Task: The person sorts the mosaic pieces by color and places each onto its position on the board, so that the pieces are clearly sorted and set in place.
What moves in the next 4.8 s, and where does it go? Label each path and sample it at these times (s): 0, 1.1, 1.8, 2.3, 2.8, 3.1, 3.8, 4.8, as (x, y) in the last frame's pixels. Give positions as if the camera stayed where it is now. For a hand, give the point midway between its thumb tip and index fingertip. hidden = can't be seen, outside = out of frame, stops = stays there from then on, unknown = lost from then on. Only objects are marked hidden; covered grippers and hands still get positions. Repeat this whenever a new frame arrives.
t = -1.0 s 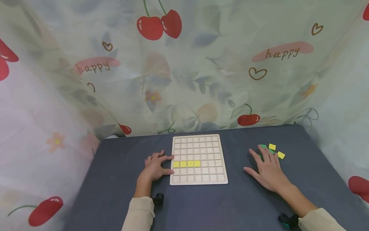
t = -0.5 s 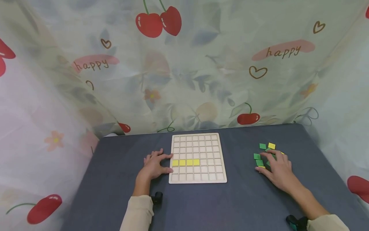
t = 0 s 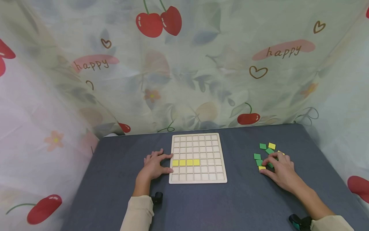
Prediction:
yellow square mosaic tile: (262, 167) (256, 164) (236, 159) (224, 158) (211, 161) (205, 161) stops
right hand: (259, 167) (252, 164) (234, 158) (222, 157) (210, 159) (205, 160) (202, 160) (213, 152)

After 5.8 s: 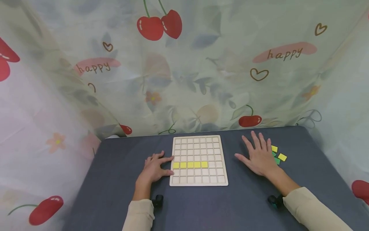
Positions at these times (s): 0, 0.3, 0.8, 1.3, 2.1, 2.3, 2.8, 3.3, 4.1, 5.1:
yellow square mosaic tile: (274, 149) (274, 149) (274, 149) (274, 149) (274, 148) (274, 148) (266, 143) (250, 146) (229, 157) (213, 163)
right hand: (238, 145) (247, 142) (261, 140) (267, 142) (270, 148) (269, 147) (262, 144) (248, 146) (227, 155) (213, 160)

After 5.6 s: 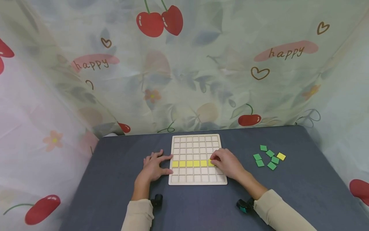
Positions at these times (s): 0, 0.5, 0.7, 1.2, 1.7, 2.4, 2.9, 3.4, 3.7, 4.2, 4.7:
right hand: (210, 160) (210, 160) (210, 156) (215, 153) (222, 150) (239, 147) (250, 146) (260, 147) (267, 147) (275, 149) (276, 154)

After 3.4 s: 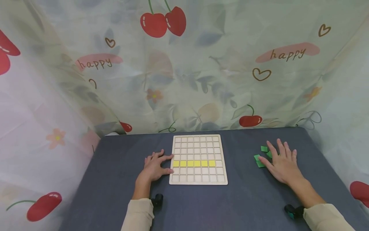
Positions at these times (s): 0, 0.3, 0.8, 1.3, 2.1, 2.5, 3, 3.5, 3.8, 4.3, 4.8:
yellow square mosaic tile: (282, 157) (282, 157) (282, 157) (282, 156) (280, 150) (275, 147) (267, 146) (258, 149) (252, 149) (243, 151) (231, 157)
right hand: (261, 148) (268, 148) (275, 150) (277, 155) (275, 149) (269, 146) (261, 145) (254, 146) (250, 146) (241, 149) (230, 154)

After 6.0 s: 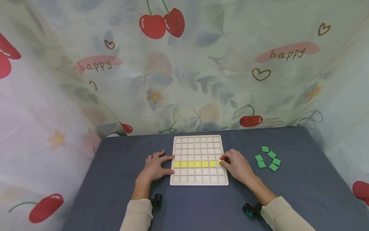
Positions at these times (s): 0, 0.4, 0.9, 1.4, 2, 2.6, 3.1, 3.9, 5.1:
green square mosaic tile: (259, 158) (259, 158) (259, 158) (259, 158) (259, 158) (259, 158) (259, 158) (255, 159) (230, 159)
right hand: (219, 160) (217, 160) (221, 152) (228, 150) (238, 150) (249, 151) (255, 156) (255, 158) (230, 157)

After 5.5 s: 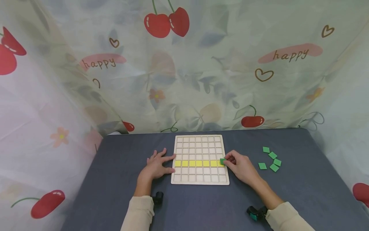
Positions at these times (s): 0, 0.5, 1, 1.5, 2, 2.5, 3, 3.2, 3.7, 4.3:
green square mosaic tile: (223, 161) (216, 164) (206, 166) (194, 169) (182, 168) (177, 168) stops
right hand: (223, 159) (216, 162) (206, 164) (194, 167) (184, 165) (178, 165) (178, 166) (179, 167) (179, 167) (188, 161)

